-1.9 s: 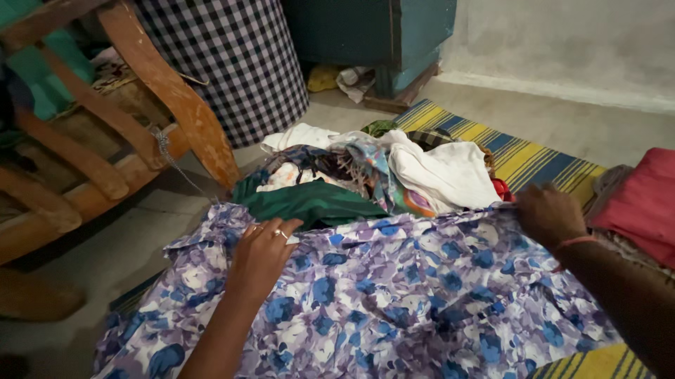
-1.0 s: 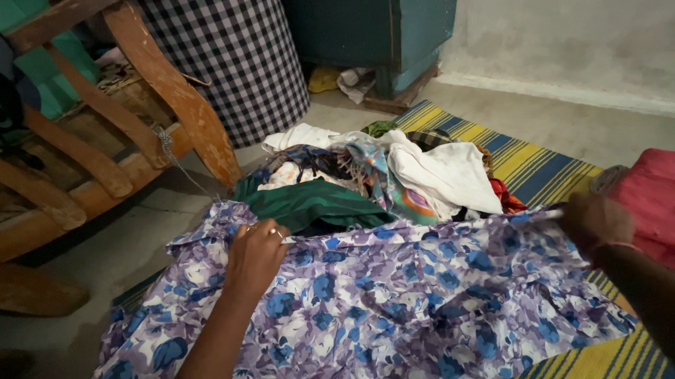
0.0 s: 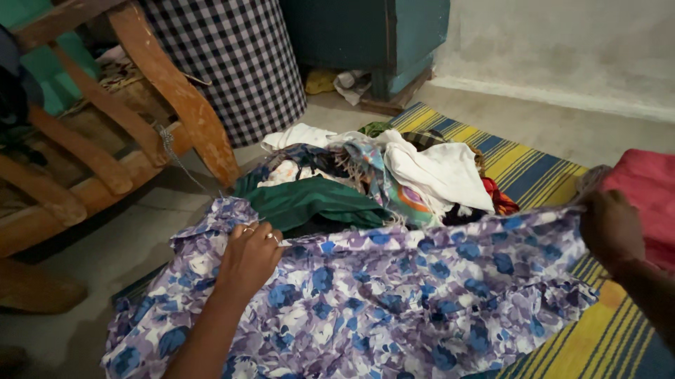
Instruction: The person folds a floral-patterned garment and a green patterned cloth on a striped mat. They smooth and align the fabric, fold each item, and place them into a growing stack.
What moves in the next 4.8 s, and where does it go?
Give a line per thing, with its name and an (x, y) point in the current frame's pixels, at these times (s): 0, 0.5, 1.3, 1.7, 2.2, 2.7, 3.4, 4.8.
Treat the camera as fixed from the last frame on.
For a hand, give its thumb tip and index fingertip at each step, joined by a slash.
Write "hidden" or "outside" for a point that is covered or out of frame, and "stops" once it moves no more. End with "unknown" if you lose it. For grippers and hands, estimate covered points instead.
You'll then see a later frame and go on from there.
purple and blue floral garment: (359, 305) (351, 316) (361, 336) (359, 327) (360, 325) (356, 327) (346, 320) (342, 346)
left hand: (281, 247)/(277, 242) (290, 271)/(286, 260) (315, 265)/(311, 259) (275, 253)/(254, 234) (207, 258)/(199, 243) (204, 248)/(181, 231) (156, 255)/(156, 237) (139, 320)/(162, 307)
right hand: (585, 208)/(586, 209) (591, 285)/(594, 286) (337, 290)/(336, 278) (356, 274)/(351, 266) (350, 271)/(343, 264) (358, 272)/(344, 258) (367, 257)/(355, 241) (337, 303)/(332, 293)

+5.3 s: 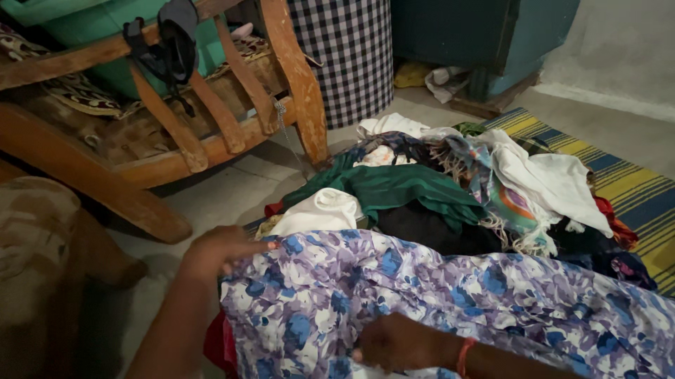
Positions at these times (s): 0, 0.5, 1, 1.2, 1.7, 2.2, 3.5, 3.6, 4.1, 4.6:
purple and blue floral garment: (432, 300) (432, 309) (437, 303) (440, 305) (438, 314) (443, 311) (438, 319) (440, 313) (444, 323) (447, 319)
left hand: (274, 247)/(246, 263) (251, 244)/(240, 239) (241, 208)/(237, 200) (265, 209)/(260, 201) (294, 243)/(274, 247) (342, 207)/(345, 214) (357, 234)/(343, 234) (333, 227)/(318, 226) (309, 244)/(288, 223) (273, 222)/(269, 223)
right hand: (361, 354)/(377, 364) outside/(333, 374) (358, 339)/(342, 314) (375, 317)/(369, 298) outside/(308, 362) (330, 324)/(343, 304) (427, 284)/(424, 290) (454, 276)/(443, 286) (449, 297)/(452, 302) (487, 297)/(483, 302)

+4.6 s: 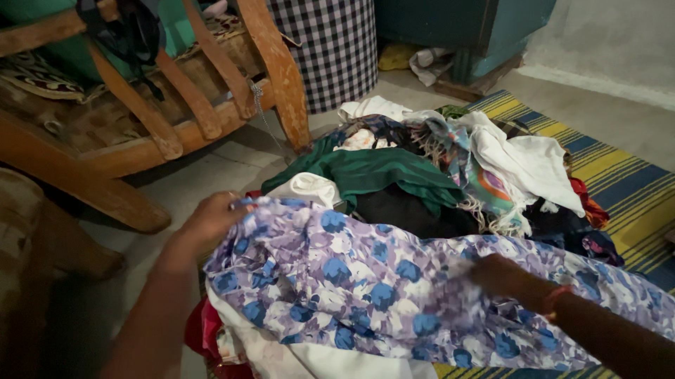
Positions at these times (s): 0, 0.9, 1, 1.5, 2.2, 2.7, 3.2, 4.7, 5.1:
purple and blue floral garment: (427, 300) (427, 295) (427, 296) (426, 291) (429, 294) (428, 292) (424, 284) (420, 293) (407, 294)
left hand: (252, 208)/(248, 210) (283, 274)/(253, 245) (278, 280)/(251, 251) (267, 273)/(242, 256) (273, 303)/(260, 264) (282, 298)/(261, 262) (278, 284)/(257, 276) (224, 264)/(213, 252) (471, 289)/(471, 259)
right hand: (467, 277)/(464, 282) (482, 250)/(474, 253) (475, 260)/(476, 266) (486, 259)/(491, 264) (472, 273)/(479, 265) (460, 258)/(465, 244) (419, 322)/(403, 293) (445, 298)/(441, 294) (547, 241)/(549, 245)

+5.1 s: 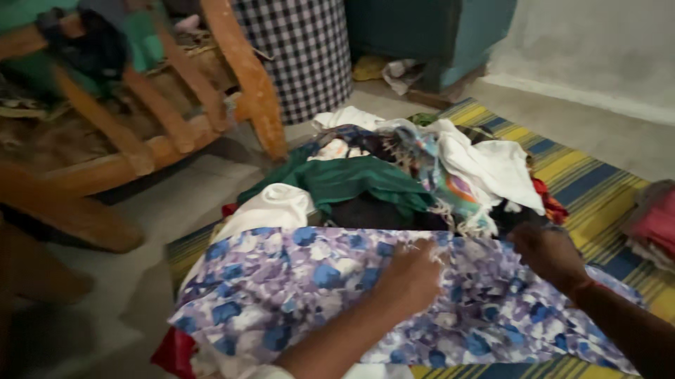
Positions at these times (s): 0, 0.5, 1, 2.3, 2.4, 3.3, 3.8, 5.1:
left hand: (444, 292)/(442, 263) (523, 357)/(524, 327) (534, 336)/(526, 317) (504, 318)/(501, 301) (498, 312)/(495, 303) (483, 298)/(489, 293) (501, 297)/(499, 289) (467, 320)/(470, 310)
right hand: (516, 242)/(517, 246) (623, 326)/(617, 328) (598, 350)/(617, 373) (607, 344)/(644, 360) (604, 342)/(620, 348) (611, 357)/(605, 348) (603, 346)/(608, 337) (646, 362)/(647, 362)

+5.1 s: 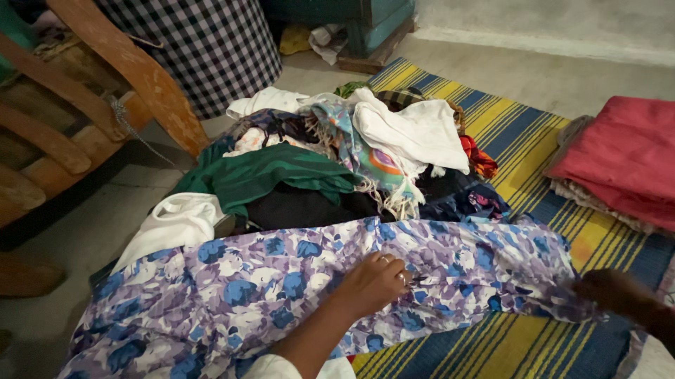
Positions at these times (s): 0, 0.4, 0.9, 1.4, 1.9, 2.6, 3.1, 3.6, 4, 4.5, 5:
purple and blue floral garment: (327, 287) (321, 288) (321, 288) (318, 288) (317, 289) (318, 292) (321, 295) (324, 294) (324, 292) (302, 290) (286, 290)
left hand: (401, 290)/(403, 279) (406, 305)/(411, 269) (398, 303)/(405, 265) (398, 305)/(409, 261) (395, 308)/(400, 260) (398, 309)/(400, 261) (399, 311)/(400, 262) (399, 310)/(401, 262) (405, 312)/(409, 262) (371, 238)/(384, 233) (356, 265)/(337, 252)
right hand: (568, 288)/(570, 287) (545, 293)/(575, 307) (555, 268)/(547, 257) (558, 210)/(549, 193) (569, 203)/(564, 187) (547, 261)/(557, 242) (526, 253)/(563, 249) (538, 276)/(545, 259) (544, 250)/(539, 232) (459, 224)/(462, 195) (372, 341)/(344, 304)

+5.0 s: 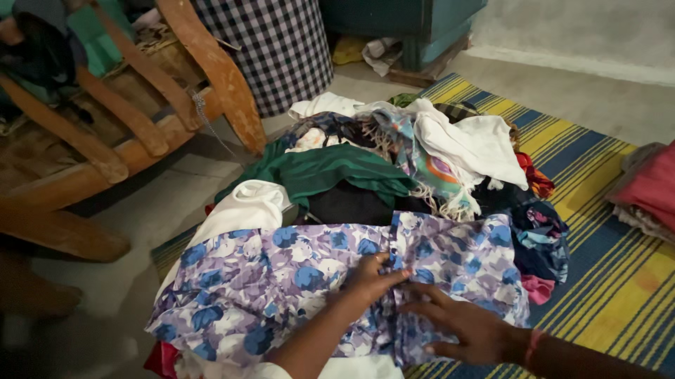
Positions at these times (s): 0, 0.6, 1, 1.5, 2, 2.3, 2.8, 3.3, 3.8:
purple and blue floral garment: (337, 286) (345, 285) (343, 289) (349, 292) (341, 290) (345, 294) (305, 286) (313, 290) (315, 291)
left hand: (406, 271)/(385, 257) (398, 285)/(401, 247) (414, 300)/(410, 265) (418, 255)/(402, 234) (381, 246)/(367, 226) (388, 253)/(381, 239) (274, 223)/(307, 238) (291, 257)/(277, 257) (215, 267)/(199, 283)
right hand: (426, 346)/(399, 306) (507, 242)/(521, 235) (505, 273)/(517, 277) (508, 263)/(511, 275) (506, 251)/(499, 260) (476, 234)/(468, 245) (320, 231)/(317, 223) (398, 252)/(401, 246) (396, 272)/(404, 279)

